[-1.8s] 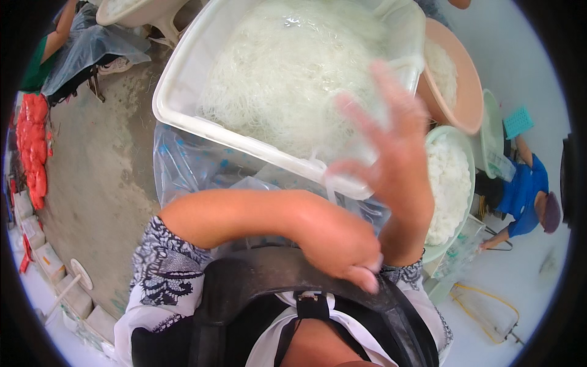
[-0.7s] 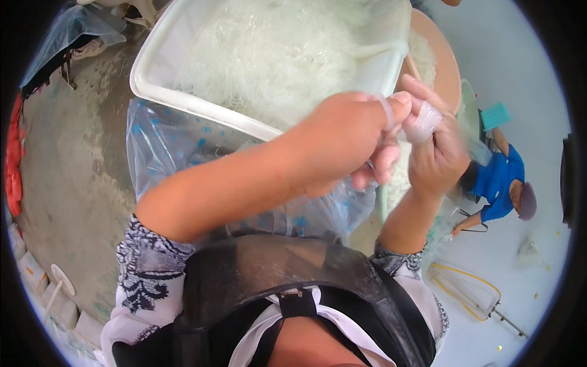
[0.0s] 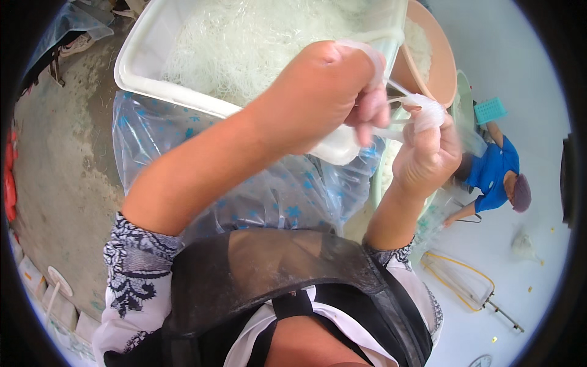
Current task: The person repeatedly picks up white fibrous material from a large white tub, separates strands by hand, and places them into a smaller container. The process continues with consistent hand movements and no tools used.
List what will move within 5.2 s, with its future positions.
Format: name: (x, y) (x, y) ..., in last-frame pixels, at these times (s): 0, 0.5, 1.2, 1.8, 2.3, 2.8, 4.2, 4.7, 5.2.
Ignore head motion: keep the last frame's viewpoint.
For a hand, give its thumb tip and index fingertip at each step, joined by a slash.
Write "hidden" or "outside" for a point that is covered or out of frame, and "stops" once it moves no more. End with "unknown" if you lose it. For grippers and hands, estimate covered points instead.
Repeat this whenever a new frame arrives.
bunch of white noodle strands: (422, 110) (450, 154) (468, 133) hidden hidden hidden hidden hidden hidden
bunch of white noodle strands: hidden hidden hidden hidden (445, 133) (455, 155) (485, 153) hidden hidden
left hand: (378, 58)/(365, 92) (417, 148)/(412, 138) (385, 152)/(367, 151) (385, 249)/(363, 245) (411, 138)/(401, 110) (449, 144)/(439, 173) (403, 158)/(385, 150) (456, 181)/(427, 203) (396, 138)/(389, 117)
right hand: (425, 115)/(417, 102) (470, 162)/(446, 152) (478, 135)/(470, 139) (372, 155)/(402, 126) (460, 117)/(446, 97) (452, 136)/(450, 127) (494, 158)/(484, 159) (354, 151)/(382, 109) (432, 91)/(422, 79)

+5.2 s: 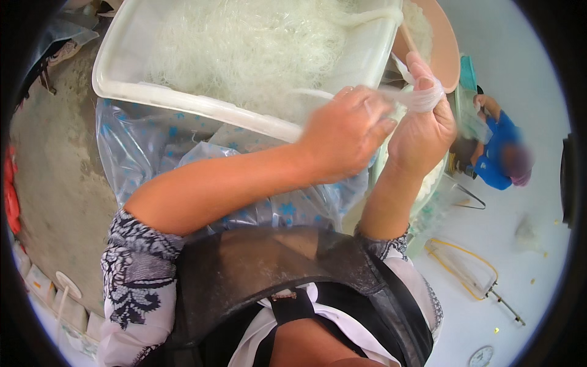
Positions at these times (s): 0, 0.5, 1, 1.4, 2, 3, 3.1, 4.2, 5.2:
bunch of white noodle strands: (419, 97) (434, 117) (446, 119) (468, 139) (481, 103) hidden hidden hidden hidden
bunch of white noodle strands: hidden hidden hidden hidden hidden (422, 107) (439, 97) (377, 79) hidden
left hand: (389, 126)/(382, 105) (430, 106)/(419, 135) (411, 90)/(425, 92) (437, 126)/(432, 116) (393, 120)/(368, 122) (358, 15)/(369, 24) (359, 3)/(362, 10) (269, 25)/(250, 34) (338, 210)/(337, 213)
right hand: (425, 76)/(415, 64) (429, 102)/(425, 94) (436, 120)/(432, 112) (487, 145)/(474, 112) (489, 111)/(486, 112) (451, 93)/(426, 62) (456, 80)/(436, 55) (383, 102)/(375, 94) outside

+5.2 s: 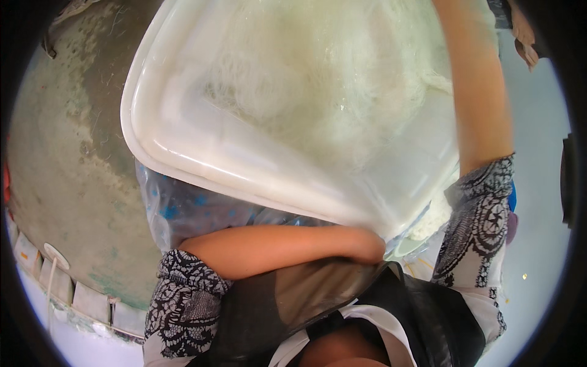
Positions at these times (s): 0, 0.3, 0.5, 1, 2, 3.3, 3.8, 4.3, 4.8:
left hand: (370, 260)/(367, 258) (370, 259)/(366, 257) (373, 260)/(368, 258) (373, 261)/(370, 255) (370, 266)/(368, 257) (370, 255)/(370, 253) (416, 241)/(413, 233) unknown

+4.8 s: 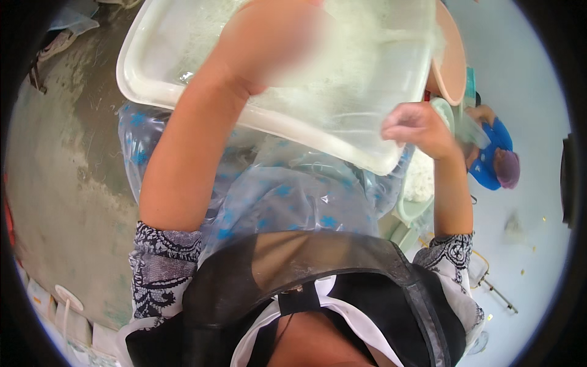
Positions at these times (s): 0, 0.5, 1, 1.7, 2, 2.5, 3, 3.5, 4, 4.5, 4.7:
bunch of white noodle strands: hidden (382, 56) (432, 70) (374, 51) (355, 37) (399, 39) (343, 17) (324, 67) (309, 106) (374, 60) hidden
left hand: outside/(312, 22) (374, 112)/(367, 135) (317, 22)/(325, 39) (330, 82)/(309, 105) (297, 58)/(280, 89) outside outside/(338, 31) (212, 2)/outside outside/(197, 14) (347, 71)/(343, 94) (282, 20)/(295, 40)
right hand: (386, 130)/(385, 128) (410, 51)/(401, 51) (475, 56)/(453, 34) (435, 12)/outside (428, 14)/(420, 11) (431, 36)/(412, 30) (367, 5)/outside (340, 31)/(352, 25) (337, 109)/(341, 113) (407, 42)/(395, 47) (398, 49)/(388, 55)

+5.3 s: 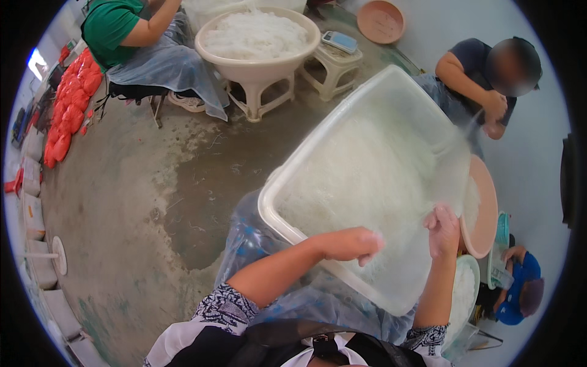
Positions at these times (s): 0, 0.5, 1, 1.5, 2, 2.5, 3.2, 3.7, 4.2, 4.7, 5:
bunch of white noodle strands: hidden hidden hidden hidden (387, 253) hidden hidden (396, 268) (389, 273) (384, 253) (390, 264)
left hand: (381, 245)/(367, 257) (348, 185)/(346, 204) (369, 197)/(365, 214) (389, 220)/(382, 237) (384, 227)/(391, 247) (364, 194)/(363, 210) (384, 214)/(378, 228) (395, 250)/(397, 270) (386, 277)/(378, 277) (369, 221)/(357, 229) (388, 264)/(371, 266)
right hand: (439, 208)/(434, 208) (364, 270)/(364, 265) (386, 270)/(384, 271) (429, 237)/(422, 238) (385, 254)/(389, 252) (359, 274)/(360, 273) (416, 253)/(412, 254) (397, 265)/(401, 266) (374, 279)/(375, 261) (393, 278)/(396, 271) (374, 268)/(387, 243)

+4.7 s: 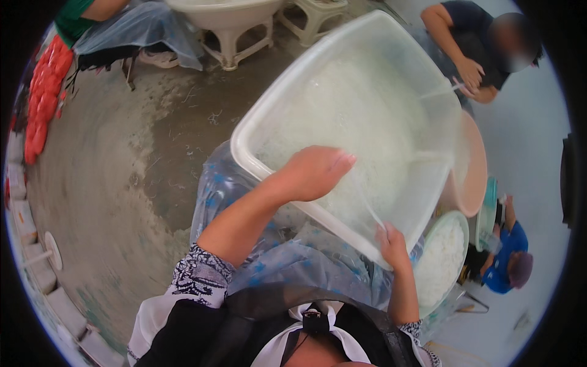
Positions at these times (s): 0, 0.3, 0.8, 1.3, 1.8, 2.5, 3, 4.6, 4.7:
bunch of white noodle strands: (369, 204) (376, 216) (406, 237) (442, 264) (440, 217) (411, 243) (440, 230) hidden hidden
left hand: (352, 166)/(339, 175) (375, 216)/(356, 218) (433, 237)/(412, 234) (425, 229)/(423, 236) (429, 228)/(425, 214) (396, 242)/(385, 239) (426, 210)/(414, 228) (408, 275)/(407, 272) (424, 235)/(427, 232)
right hand: (379, 232)/(381, 225) (359, 220)/(372, 193) (375, 239)/(383, 220) (436, 260)/(436, 239) (444, 207)/(443, 198) (402, 240)/(408, 234) (438, 228)/(434, 223) (402, 238)/(425, 213) (409, 262)/(425, 228)

